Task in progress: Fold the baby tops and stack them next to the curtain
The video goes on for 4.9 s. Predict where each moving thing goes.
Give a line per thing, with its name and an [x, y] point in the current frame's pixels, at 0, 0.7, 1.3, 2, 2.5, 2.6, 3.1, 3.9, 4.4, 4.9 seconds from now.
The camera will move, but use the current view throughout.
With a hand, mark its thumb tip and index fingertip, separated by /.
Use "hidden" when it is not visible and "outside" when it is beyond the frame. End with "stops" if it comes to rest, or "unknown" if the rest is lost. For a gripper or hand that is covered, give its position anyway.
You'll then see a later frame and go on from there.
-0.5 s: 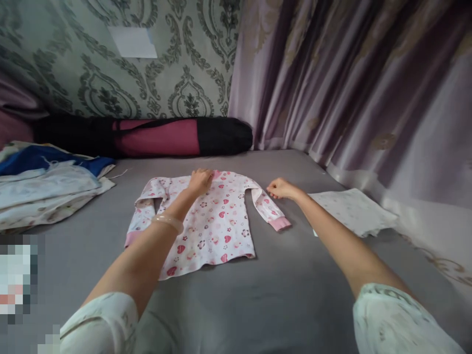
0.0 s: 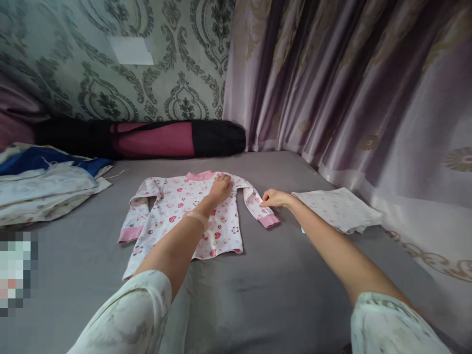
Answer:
left hand: [231, 183]/[232, 180] [235, 185]/[236, 178] [237, 186]/[237, 180] [237, 188]/[235, 177] [241, 187]/[233, 177] [242, 187]/[234, 176] [242, 187]/[234, 177] [242, 188]/[234, 177] [243, 187]/[234, 176] [214, 208]/[214, 201]
right hand: [261, 206]/[265, 205] [278, 178]/[279, 176] [284, 176]/[286, 175] [234, 179]/[232, 175] [247, 180]/[248, 176] [253, 181]/[253, 176] [282, 181]/[285, 179] [243, 181]/[245, 176] [267, 178]/[269, 176] [209, 183]/[212, 174]

